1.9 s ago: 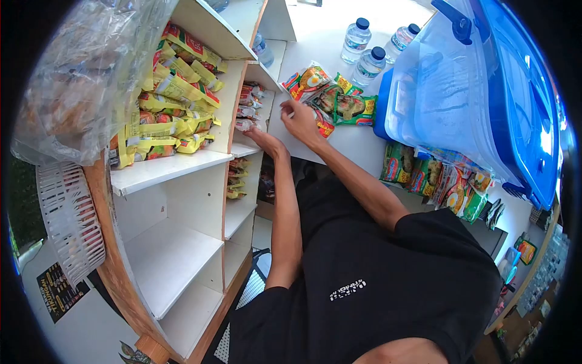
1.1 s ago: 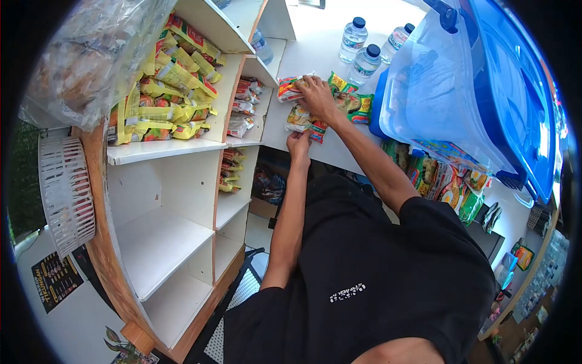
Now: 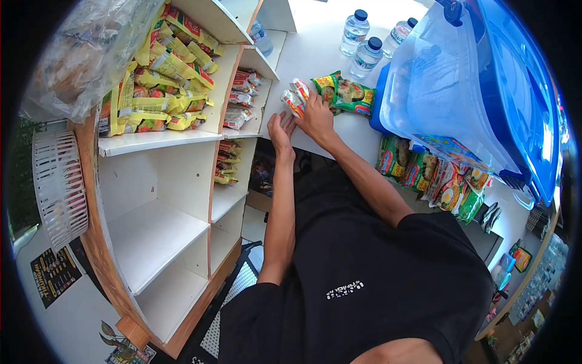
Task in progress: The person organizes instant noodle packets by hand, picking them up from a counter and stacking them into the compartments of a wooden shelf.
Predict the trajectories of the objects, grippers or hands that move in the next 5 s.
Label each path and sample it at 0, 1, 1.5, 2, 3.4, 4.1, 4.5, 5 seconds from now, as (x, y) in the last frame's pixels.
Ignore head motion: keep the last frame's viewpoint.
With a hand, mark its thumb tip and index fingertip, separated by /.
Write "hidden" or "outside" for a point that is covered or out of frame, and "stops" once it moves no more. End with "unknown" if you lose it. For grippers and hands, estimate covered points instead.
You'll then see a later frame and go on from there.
red and white noodle packets: (296, 97) (237, 104) hidden hidden (238, 110) (251, 105) (255, 99) (250, 100)
left hand: (276, 116)/(276, 113) (257, 105)/(246, 105) (257, 105)/(248, 104) (258, 106)/(249, 106) (266, 118)/(253, 105) (246, 110)/(242, 105) (259, 114)/(238, 102) (252, 110)/(233, 104)
right hand: (296, 120)/(312, 96) (236, 118)/(234, 92) (224, 123)/(230, 113) (222, 118)/(218, 114) (255, 116)/(251, 106) (260, 103)/(259, 97) (270, 106)/(271, 99) (265, 109)/(265, 107)

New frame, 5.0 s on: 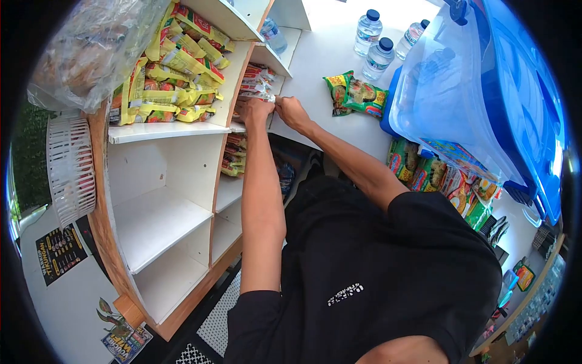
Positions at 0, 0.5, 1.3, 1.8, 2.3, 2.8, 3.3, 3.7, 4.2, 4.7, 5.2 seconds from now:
green noodle packets: (356, 96) (356, 96) (356, 96) (356, 96) (356, 96) (353, 91) (348, 101) (356, 111) (357, 110) (285, 159) (181, 148)
left hand: (264, 105)/(245, 98) (268, 98)/(255, 99) (270, 94)/(241, 87) (271, 91)/(240, 87) (270, 91)/(241, 89) (316, 97)/(308, 88) (340, 103)/(334, 95) (352, 118)/(346, 99) (353, 121)/(343, 110) (291, 218)/(267, 178) (188, 185)/(176, 167)
right hand: (276, 105)/(276, 103) (270, 107)/(267, 106) (260, 107)/(264, 108) (260, 107)/(263, 105) (257, 112)/(258, 107) (338, 95)/(351, 81) (355, 120)/(363, 107) (362, 119)/(371, 114) (366, 121)/(370, 113) (318, 189)/(296, 146) (207, 170)/(190, 151)

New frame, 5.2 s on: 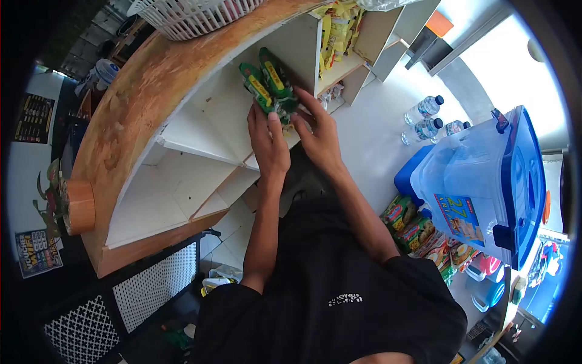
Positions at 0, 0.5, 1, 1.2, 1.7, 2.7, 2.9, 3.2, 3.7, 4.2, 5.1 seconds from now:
green noodle packets: (268, 86) (266, 70) stops
green noodle packets: hidden hidden hidden (440, 284) (440, 284) (437, 286) (441, 302) (442, 312) (366, 204) (252, 107) (237, 88)
left hand: (273, 114)/(259, 95) (258, 89)/(254, 73) (258, 95)/(231, 87) (273, 110)/(246, 89) (410, 265)/(416, 259) (422, 299)/(421, 286) (420, 307)/(420, 300) (419, 323)/(433, 299) (357, 225)/(330, 192) (278, 145)/(238, 127) (237, 106)/(227, 96)
right hand: (295, 117)/(298, 91) (275, 115)/(280, 84) (314, 145)/(317, 133) (352, 181)/(352, 175) (433, 287)/(431, 285) (438, 292)/(434, 289) (438, 310)/(437, 306) (436, 325)/(445, 309) (365, 242)/(391, 201) (257, 136)/(269, 97) (260, 120)/(264, 97)

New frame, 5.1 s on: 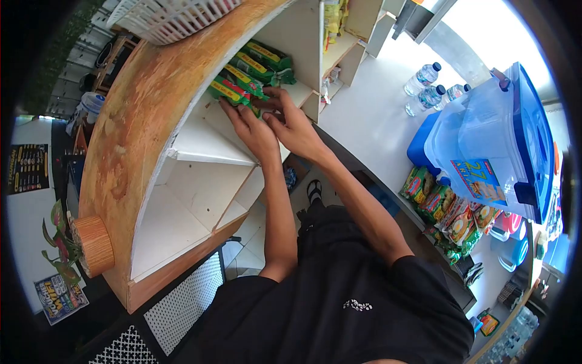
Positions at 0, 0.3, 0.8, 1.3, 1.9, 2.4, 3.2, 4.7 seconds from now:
green noodle packets: (468, 239) (468, 239) (468, 239) (468, 239) (470, 238) (472, 241) (473, 267) (210, 108)
left hand: (241, 106)/(226, 98) (246, 115)/(214, 113) (273, 116)/(230, 115) (428, 215)/(432, 204) (470, 262)/(471, 241) (470, 264)/(472, 247) (471, 277)/(485, 253) (279, 114)/(255, 101)
right hand: (267, 115)/(267, 91) (300, 132)/(297, 118) (379, 177)/(373, 167) (453, 270)/(446, 261) (474, 247)/(466, 244) (474, 250)/(468, 247) (473, 282)/(477, 270) (212, 127)/(215, 81)

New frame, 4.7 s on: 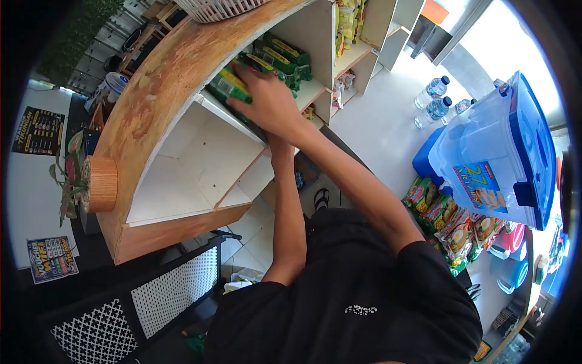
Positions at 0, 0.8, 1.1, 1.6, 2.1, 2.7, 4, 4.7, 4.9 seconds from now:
green noodle packets: (232, 89) (232, 85) (231, 86) (230, 84) (236, 100) stops
green noodle packets: (458, 267) (458, 267) (458, 267) (458, 267) (458, 267) (458, 265) (453, 283) (416, 199) (368, 154)
left hand: (293, 104)/(273, 90) (318, 121)/(290, 101) (316, 122)/(293, 98) (317, 125)/(303, 104) (323, 126)/(313, 108) (432, 269)/(435, 262) (444, 286)/(439, 286) (408, 216)/(404, 194) (363, 177)/(350, 154)
right hand: (232, 102)/(241, 64) (246, 97)/(243, 74) (244, 100)/(239, 76) (229, 99)/(225, 84) (316, 181)/(315, 161) (462, 276)/(461, 274) (460, 292)/(459, 287) (430, 215)/(437, 195) (378, 183)/(394, 151)

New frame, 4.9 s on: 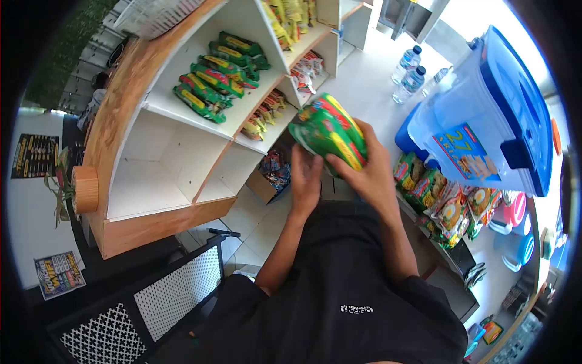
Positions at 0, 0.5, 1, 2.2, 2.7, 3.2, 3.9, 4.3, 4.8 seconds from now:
green noodle packets: (329, 132) (228, 42) stops
green noodle packets: (457, 231) (457, 231) (457, 231) (457, 231) (453, 227) (455, 233) (440, 210) (313, 120) (205, 69)
left hand: (320, 154)/(308, 134) (227, 59)/(215, 51) (236, 53)/(212, 44) (374, 174)/(378, 171) (433, 250)/(431, 239) (444, 246)/(437, 234) (433, 237)/(428, 213) (311, 154)/(303, 139) (230, 82)/(187, 82)
right hand: (330, 157)/(348, 122) (219, 56)/(236, 25) (244, 66)/(247, 42) (438, 194)/(435, 190) (459, 233)/(456, 236) (460, 239)/(454, 237) (450, 231)/(454, 204) (329, 147)/(341, 113) (206, 87)/(214, 52)

